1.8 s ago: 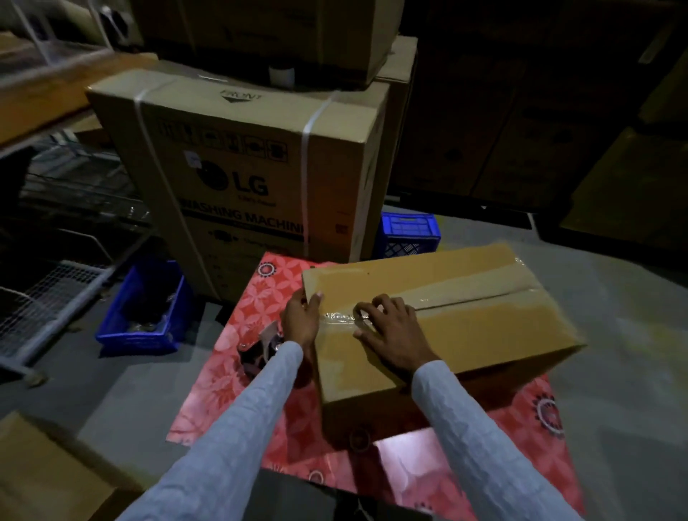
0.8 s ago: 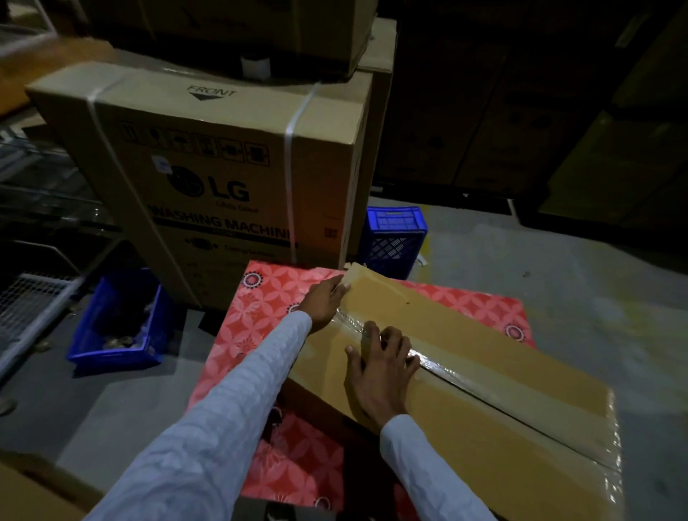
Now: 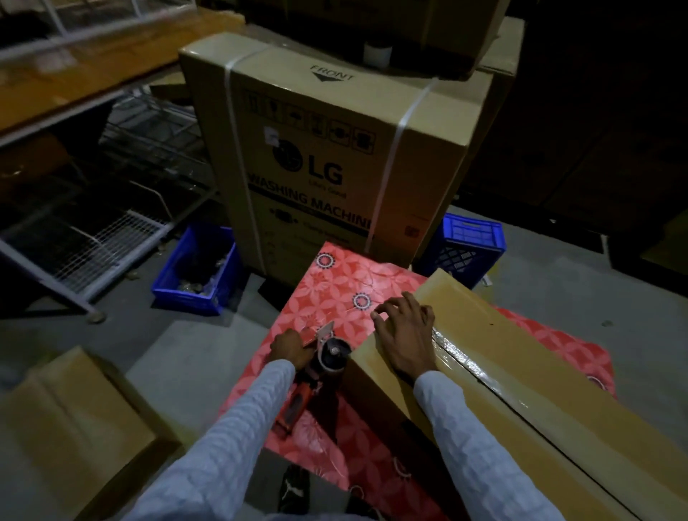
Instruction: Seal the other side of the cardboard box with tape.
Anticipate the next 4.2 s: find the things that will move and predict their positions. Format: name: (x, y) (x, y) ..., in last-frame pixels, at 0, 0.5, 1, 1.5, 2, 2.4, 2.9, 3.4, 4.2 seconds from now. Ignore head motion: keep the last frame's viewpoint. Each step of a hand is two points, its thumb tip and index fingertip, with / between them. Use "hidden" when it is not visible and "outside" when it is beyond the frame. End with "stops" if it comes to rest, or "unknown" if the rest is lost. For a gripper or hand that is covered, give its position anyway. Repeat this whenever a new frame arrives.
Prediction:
red tape dispenser gun: (320, 363) (317, 362) (311, 330) (339, 244) (398, 243) (410, 251) (423, 263) (432, 268) (412, 281)
left hand: (315, 346)/(292, 343) (316, 389)/(301, 377) (309, 351)/(302, 359) (354, 274)/(334, 288) (401, 284)/(373, 294) (405, 293)/(385, 296) (409, 306)/(392, 299) (406, 313)/(410, 310) (385, 331)/(382, 331)
right hand: (376, 314)/(377, 316) (375, 315)/(376, 320) (375, 316)/(376, 318) (402, 283)/(396, 280) (426, 250)/(423, 250) (444, 276)/(427, 269) (448, 279)/(441, 274) (449, 261)/(444, 257) (449, 261)/(447, 261)

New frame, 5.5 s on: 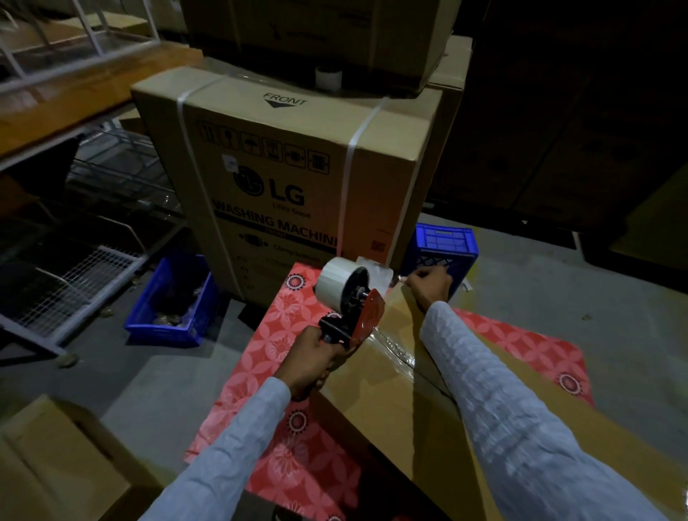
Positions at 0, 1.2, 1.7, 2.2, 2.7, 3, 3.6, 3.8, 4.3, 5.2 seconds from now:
red tape dispenser gun: (353, 301) (362, 300) (343, 340) (335, 336) (336, 333) (330, 343) (297, 379) (300, 382) (304, 382) (307, 395)
left hand: (347, 351)/(340, 353) (339, 355)/(328, 360) (307, 400)/(298, 400) (296, 398)/(298, 395) (300, 399)/(290, 401) (286, 419)/(276, 415) (245, 466)/(255, 455) (249, 466)/(256, 458) (255, 456)/(258, 452) (260, 457)/(264, 461)
right hand: (409, 283)/(406, 282) (399, 285)/(402, 278) (389, 279)/(396, 282) (368, 317)/(375, 305) (351, 331)/(376, 316) (358, 339)/(374, 317) (353, 336)/(368, 318) (352, 336)/(367, 318) (349, 341)/(364, 322) (255, 422)/(302, 410)

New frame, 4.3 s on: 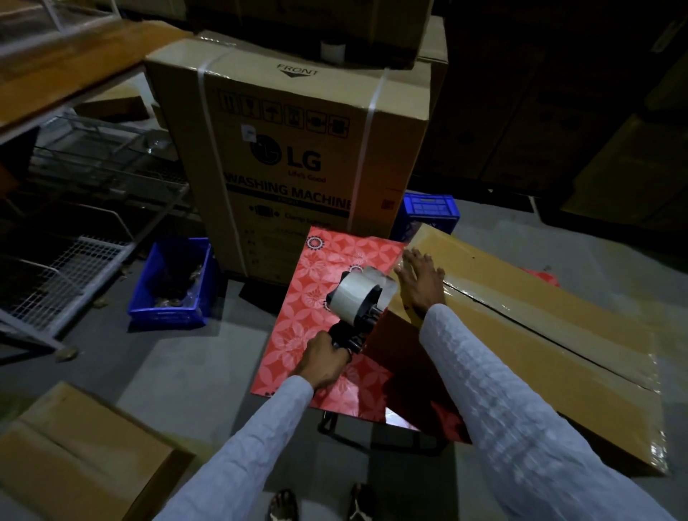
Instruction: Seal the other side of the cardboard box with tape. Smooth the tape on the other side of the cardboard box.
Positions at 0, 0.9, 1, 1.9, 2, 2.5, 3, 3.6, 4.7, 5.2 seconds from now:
red tape dispenser gun: (360, 307) (365, 317) (365, 312) (327, 339) (329, 336) (335, 336) stops
left hand: (345, 353)/(343, 354) (350, 353)/(350, 360) (353, 355)/(352, 361) (319, 371)/(311, 361) (322, 366)/(310, 359) (348, 316)/(340, 310) (362, 298)/(360, 306) (367, 296)/(366, 301) (388, 261)/(393, 275) (398, 264)/(398, 273)
right hand: (398, 266)/(404, 254) (353, 318)/(384, 309) (354, 322)/(384, 303) (378, 304)/(398, 291) (377, 305)/(397, 293) (383, 304)/(401, 294) (383, 305)/(401, 294) (383, 306)/(400, 296) (402, 259)/(414, 254) (407, 252)/(419, 243)

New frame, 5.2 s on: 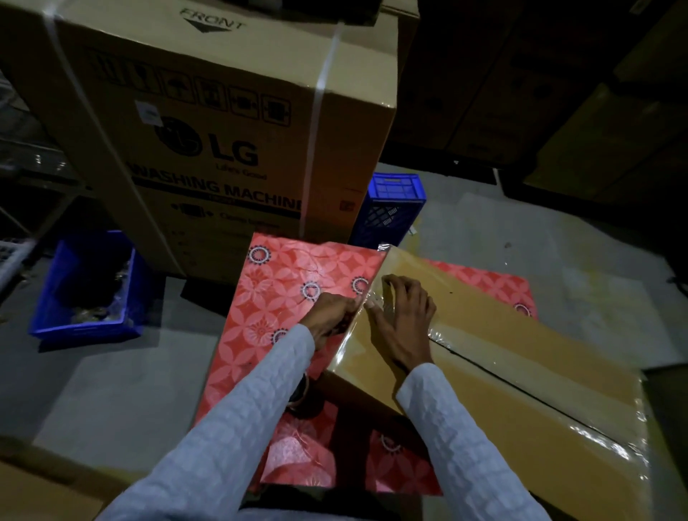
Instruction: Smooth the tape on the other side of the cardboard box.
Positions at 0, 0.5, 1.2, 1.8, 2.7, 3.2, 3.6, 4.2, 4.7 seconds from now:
taped brown cardboard box: (484, 387) (484, 387) (484, 387) (484, 387) (484, 374) (460, 347) (407, 332) stops
left hand: (360, 305)/(360, 315) (350, 321)/(351, 321) (359, 299)/(360, 306) (375, 294)/(381, 300) (379, 294)/(374, 284) (401, 245)/(403, 241) (418, 223)/(414, 225) (420, 219)/(421, 220) (398, 212)/(398, 215)
right hand: (371, 300)/(386, 282) (377, 299)/(386, 282) (368, 300)/(386, 283) (376, 296)/(388, 281) (391, 261)/(390, 248) (420, 220)/(419, 221) (439, 219)/(437, 219) (439, 221)/(438, 223) (449, 225)/(452, 228)

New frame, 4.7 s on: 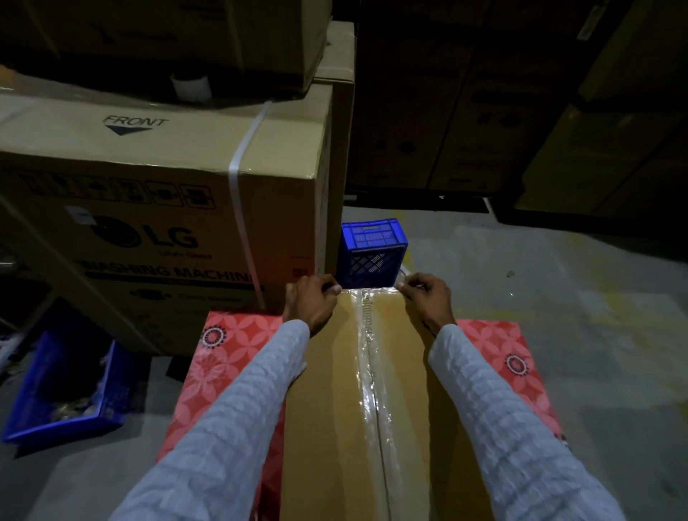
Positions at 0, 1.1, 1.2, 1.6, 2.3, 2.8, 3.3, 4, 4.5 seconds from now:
left hand: (335, 285)/(337, 287) (342, 283)/(342, 285) (339, 286)/(341, 285) (326, 291)/(328, 288) (339, 400)/(348, 387) outside outside outside outside
right hand: (399, 289)/(402, 292) (382, 284)/(392, 292) (382, 285)/(392, 291) (371, 285)/(381, 292) (384, 398)/(380, 383) outside outside outside outside

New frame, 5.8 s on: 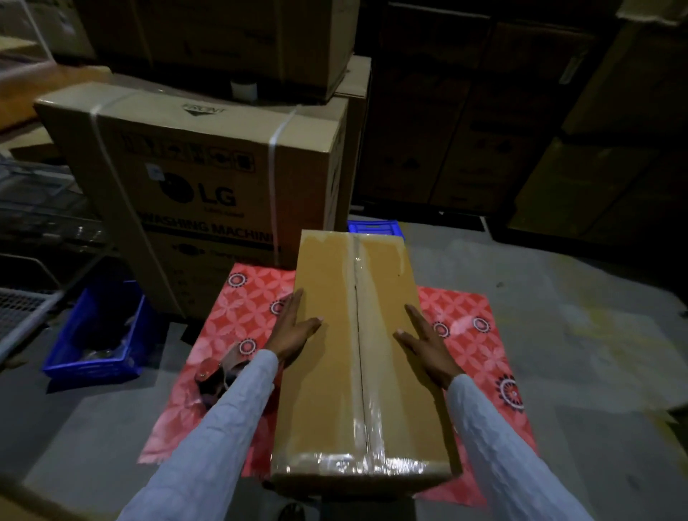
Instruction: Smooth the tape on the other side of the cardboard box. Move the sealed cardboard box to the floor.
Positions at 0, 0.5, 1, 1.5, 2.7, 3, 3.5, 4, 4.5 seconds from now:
taped brown cardboard box: (360, 344) (363, 336) (326, 353) (68, 474) outside outside (49, 405) (60, 431) (33, 463)
left hand: (322, 317)/(302, 287) (337, 310)/(316, 278) (286, 348)/(243, 305) outside outside outside (2, 429)/outside (21, 452)/outside outside
right hand: (399, 330)/(409, 304) (389, 316)/(409, 289) (354, 339)/(368, 282) (62, 459)/(73, 364) outside outside (44, 399)/(48, 368) (51, 420)/(57, 392) (26, 447)/(34, 418)

